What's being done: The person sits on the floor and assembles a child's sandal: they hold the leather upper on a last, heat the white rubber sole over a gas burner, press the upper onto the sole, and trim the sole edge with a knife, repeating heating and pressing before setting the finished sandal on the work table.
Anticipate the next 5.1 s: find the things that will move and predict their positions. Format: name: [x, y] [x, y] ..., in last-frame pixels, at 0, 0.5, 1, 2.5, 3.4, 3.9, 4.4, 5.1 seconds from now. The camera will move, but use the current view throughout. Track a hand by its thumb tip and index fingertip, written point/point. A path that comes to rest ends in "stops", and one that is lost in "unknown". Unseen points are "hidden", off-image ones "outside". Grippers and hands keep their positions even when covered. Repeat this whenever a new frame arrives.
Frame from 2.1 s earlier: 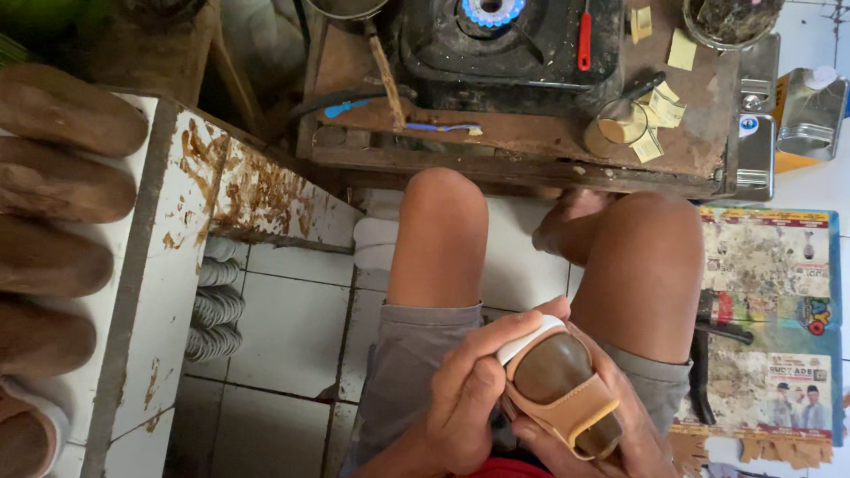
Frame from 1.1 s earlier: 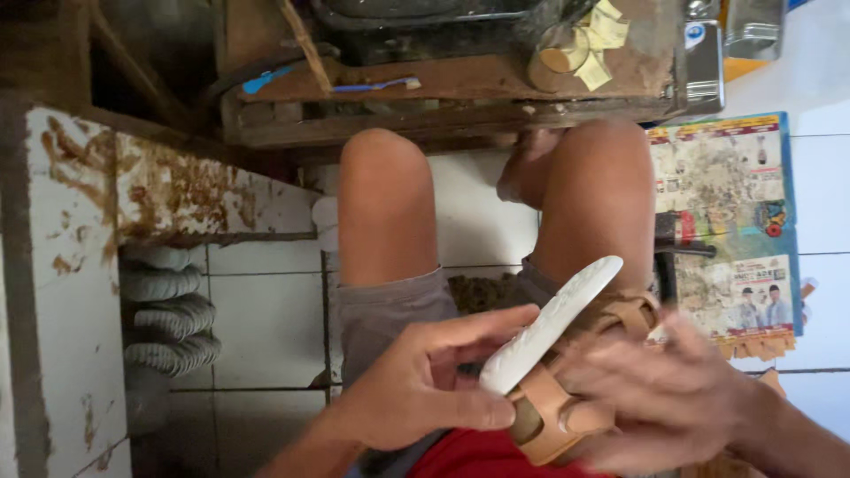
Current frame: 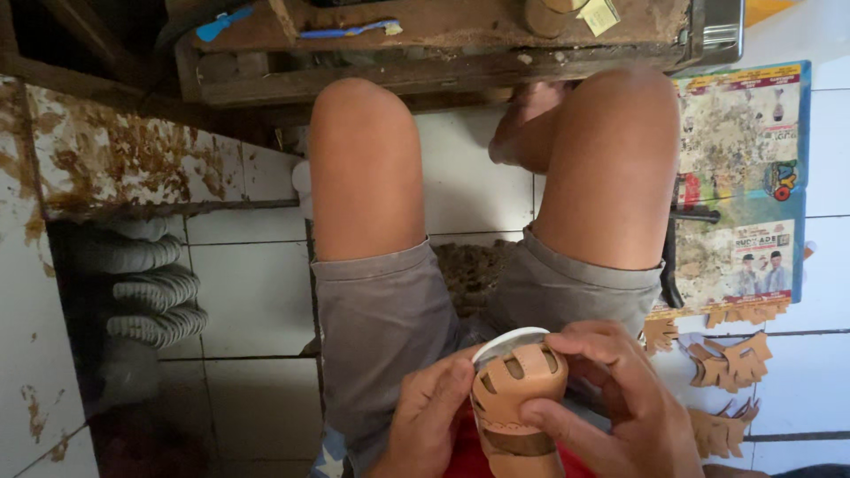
tan child's sandal with white sole on a last: [519, 405] [521, 409] [500, 366] [537, 161] [517, 321] [525, 327] [576, 297] [616, 330]
left hand: [460, 363]/[500, 356] [459, 371]/[502, 363] [497, 376]/[485, 296] [552, 182]/[561, 125] [527, 348]/[516, 246] [536, 359]/[519, 258] [627, 351]/[573, 230] [554, 309]/[563, 263]
right hand: [537, 409]/[555, 345] [531, 415]/[555, 351] [558, 427]/[497, 339] [574, 216]/[559, 199] [573, 322]/[574, 255] [593, 313]/[590, 273] [592, 373]/[615, 239] [683, 385]/[612, 247]

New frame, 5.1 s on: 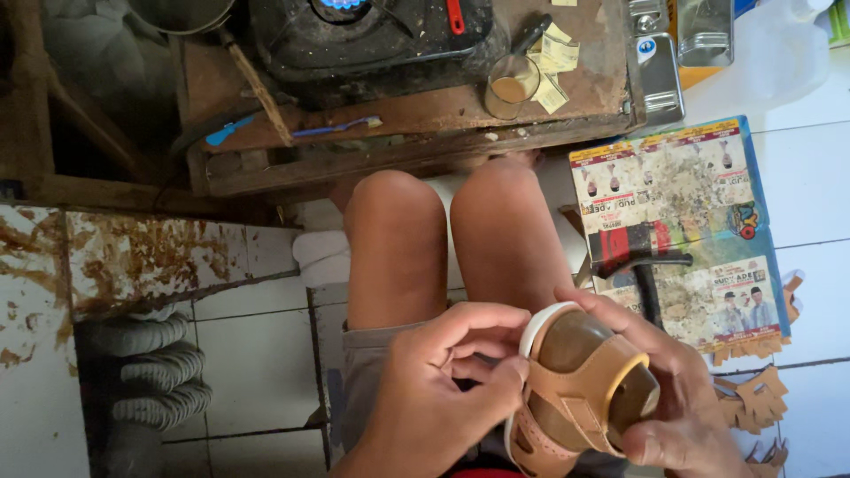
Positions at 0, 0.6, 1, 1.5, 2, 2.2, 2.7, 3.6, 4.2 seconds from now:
tan child's sandal with white sole on a last: [579, 388] [536, 358] [467, 317] [482, 333] [477, 321] [478, 325] [473, 330] [474, 313] [492, 349]
black cobbler's hammer: [644, 271] [644, 271] [648, 272] [617, 287] [631, 331] [632, 339] [645, 378] [643, 397] [649, 286]
left hand: [520, 372]/[525, 328] [540, 373]/[514, 267] [437, 300]/[449, 250] [471, 328]/[486, 278] [459, 315]/[486, 279] [454, 317]/[481, 272] [449, 315]/[475, 268] [396, 260]/[430, 241] [519, 383]/[503, 326]
right hand: [636, 439]/[576, 305] [581, 329]/[579, 269] [626, 276]/[633, 246] [565, 301]/[525, 288] [563, 352]/[534, 329] [578, 363]/[547, 351] [586, 392]/[554, 369] [594, 396]/[557, 355] [621, 317]/[563, 307]

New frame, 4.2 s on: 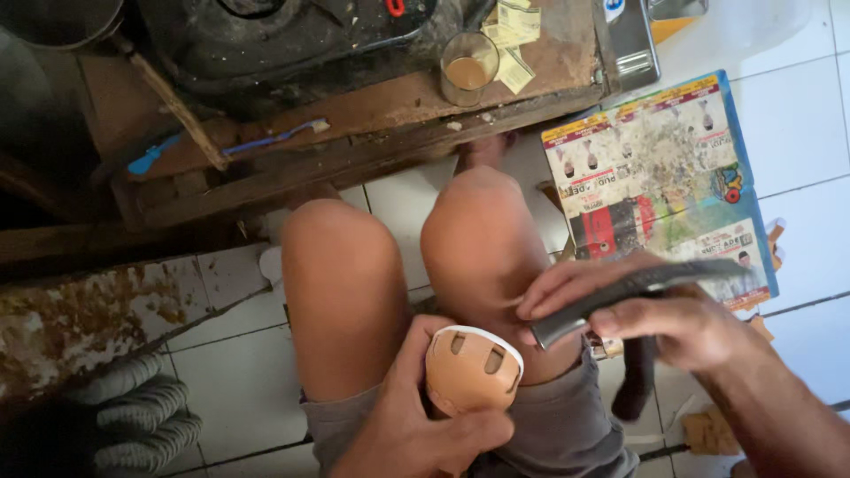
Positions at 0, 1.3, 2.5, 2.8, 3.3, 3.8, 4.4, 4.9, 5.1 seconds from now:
tan child's sandal with white sole on a last: [473, 378] [483, 383] [469, 369] [466, 367] [466, 367] [456, 359] [462, 362] [467, 362] [468, 355]
black cobbler's hammer: [637, 292] [647, 322] [655, 442] [642, 434] [645, 379] [636, 399] [626, 362] [639, 349] [627, 318]
left hand: [505, 420]/[483, 346] [486, 370]/[489, 322] [463, 338]/[479, 318] [482, 359]/[473, 316] [470, 346]/[469, 309] [462, 346]/[461, 304] [466, 355]/[463, 309] [484, 366]/[476, 319] [484, 370]/[479, 319]
right hand: [610, 333]/[547, 319] [596, 352]/[552, 327] [577, 446]/[548, 401] [565, 437]/[538, 391] [576, 413]/[547, 381] [565, 416]/[542, 380] [553, 380]/[523, 348] [569, 372]/[540, 344] [569, 353]/[535, 326]

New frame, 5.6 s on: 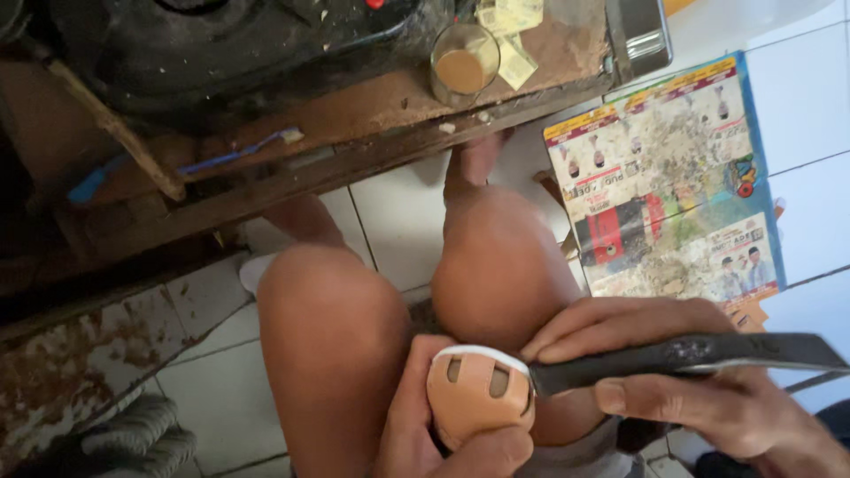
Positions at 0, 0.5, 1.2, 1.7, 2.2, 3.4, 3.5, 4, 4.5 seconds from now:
tan child's sandal with white sole on a last: [481, 401] [499, 417] [520, 422] [507, 411] [489, 471] [417, 345] [430, 349] [421, 368] [429, 382]
black cobbler's hammer: [680, 357] [701, 334] [683, 288] [685, 301] [724, 337] [638, 433] [645, 424] [647, 436] [673, 429]
left hand: [528, 433]/[491, 370] [540, 456]/[502, 390] [558, 449]/[512, 373] [547, 469]/[517, 384] [516, 463]/[465, 372] [419, 317]/[393, 278] [420, 321]/[406, 284] [443, 366]/[346, 299] [489, 391]/[380, 311]
right hand: [617, 401]/[555, 365] [629, 408]/[565, 380] [617, 382]/[569, 371] [618, 388]/[556, 375] [698, 368]/[616, 329] [589, 426]/[566, 366] [592, 424]/[546, 357] [610, 446]/[555, 395] [595, 453]/[554, 414]

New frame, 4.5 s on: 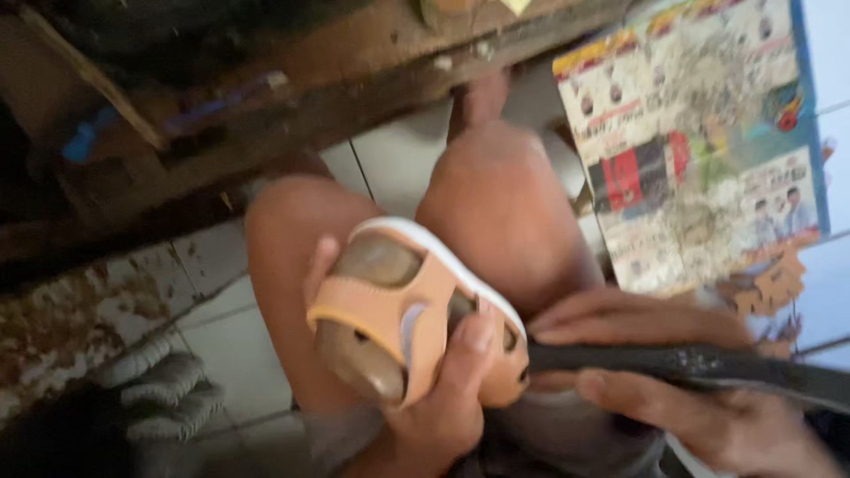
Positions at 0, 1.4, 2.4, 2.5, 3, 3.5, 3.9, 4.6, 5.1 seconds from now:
tan child's sandal with white sole on a last: [414, 316] [449, 328] [426, 354] [432, 356] [434, 357] [436, 361] [446, 358] [461, 364] [557, 373]
black cobbler's hammer: [684, 365] [685, 310] [659, 353] [659, 341] [649, 326] [666, 337] [662, 332] [703, 238] [657, 200]
left hand: [479, 325]/[361, 243] [486, 352]/[406, 247] [407, 360]/[424, 260] [415, 358]/[429, 263] [426, 369]/[448, 274] [429, 354]/[455, 258] [460, 373]/[451, 280] [510, 443]/[484, 270] outside/[545, 258]
right hand: [597, 391]/[555, 354] [600, 381]/[548, 353] [583, 388]/[546, 353] [586, 392]/[546, 358] [571, 376]/[527, 346] [581, 384]/[541, 339] [581, 363]/[551, 328] [627, 241]/[586, 226] [635, 216]/[656, 170]

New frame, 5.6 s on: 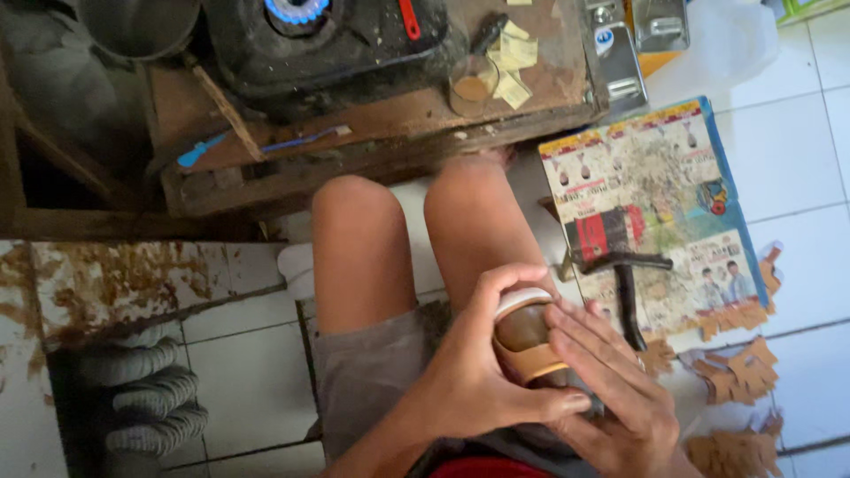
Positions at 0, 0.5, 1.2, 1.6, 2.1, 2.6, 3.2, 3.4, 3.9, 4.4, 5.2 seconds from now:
tan child's sandal with white sole on a last: [534, 345] [529, 416] [533, 403] [534, 402] [524, 349] [469, 304] [470, 319] [462, 311] [514, 346] [524, 343] [640, 203]
left hand: [580, 406]/[541, 276] [574, 475]/[557, 366] [572, 466]/[533, 295] [575, 459]/[553, 320] [564, 394]/[509, 262] [465, 330]/[443, 238] [478, 350]/[438, 240] [465, 343]/[428, 245] [538, 376]/[484, 294] [533, 333]/[479, 294] [489, 303]/[490, 268]
right hand: [537, 390]/[558, 322] outside/[530, 333] [528, 457]/[560, 339] [534, 469]/[532, 336] [573, 408]/[566, 290] [586, 327]/[513, 275] [559, 330]/[494, 289] [548, 332]/[507, 289] [519, 416]/[529, 304] [547, 418]/[534, 317] [654, 212]/[707, 180]

